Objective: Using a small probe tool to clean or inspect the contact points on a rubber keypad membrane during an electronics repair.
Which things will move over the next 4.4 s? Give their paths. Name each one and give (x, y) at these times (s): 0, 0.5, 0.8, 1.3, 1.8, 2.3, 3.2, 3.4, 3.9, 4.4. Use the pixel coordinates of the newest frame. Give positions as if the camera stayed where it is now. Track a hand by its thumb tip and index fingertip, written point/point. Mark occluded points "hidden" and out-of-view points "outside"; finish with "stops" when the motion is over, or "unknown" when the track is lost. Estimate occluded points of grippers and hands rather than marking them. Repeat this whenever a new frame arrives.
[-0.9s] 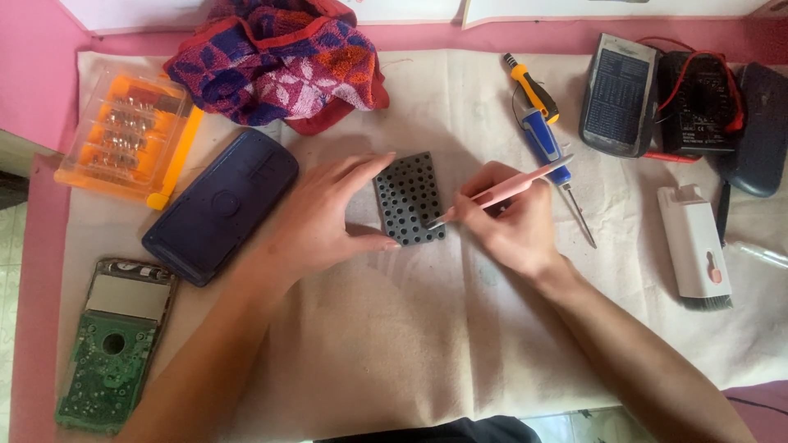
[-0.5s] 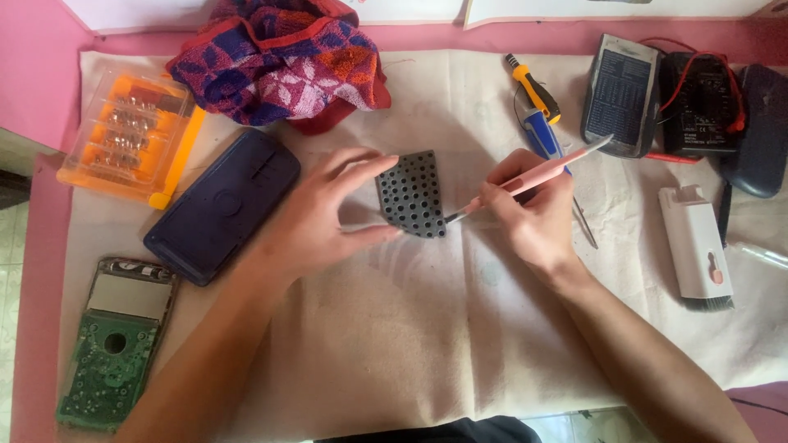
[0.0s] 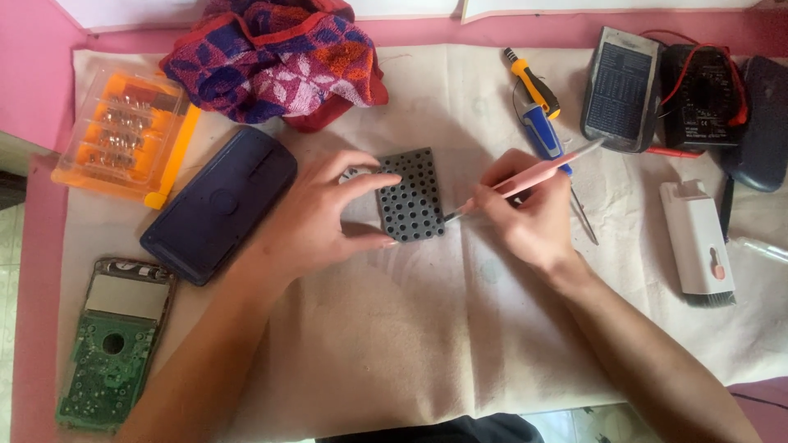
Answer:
pink pen-shaped probe tool: (523, 180) (473, 206) (469, 208) (463, 212) (464, 213) (467, 212) (484, 205) (475, 210) (481, 207) (484, 205)
left hand: (388, 244)/(396, 181) (389, 257)/(395, 174) (391, 255)/(394, 173) (390, 251)/(394, 167) stops
right hand: (473, 184)/(475, 187) (416, 215)/(424, 210) (416, 218)/(422, 211) (410, 223)/(414, 216) (415, 222)/(419, 216) (416, 219)/(421, 214) (425, 208)/(433, 208) (420, 212)/(431, 213) (422, 210)/(432, 211) (426, 205)/(434, 208)

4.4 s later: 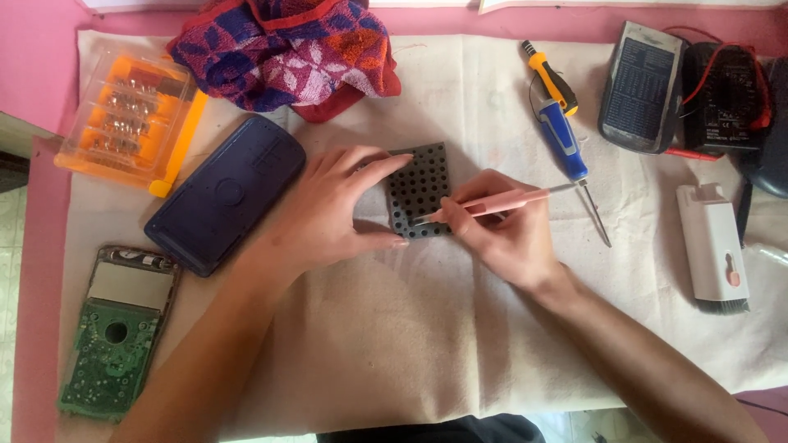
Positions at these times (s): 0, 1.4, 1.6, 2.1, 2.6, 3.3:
pink pen-shaped probe tool: (499, 203) (502, 197) (502, 195) (503, 193) (523, 189) (511, 195)
left hand: (398, 247)/(407, 157) (398, 246)/(408, 156) (400, 246)/(407, 155) (397, 243)/(409, 157) (396, 232)/(408, 156) (401, 229)/(410, 156)
right hand: (438, 202)/(446, 205) (440, 197)/(448, 204) (441, 194)/(448, 202) (449, 192)/(453, 197) (467, 186)/(470, 192) (461, 195)/(458, 211)

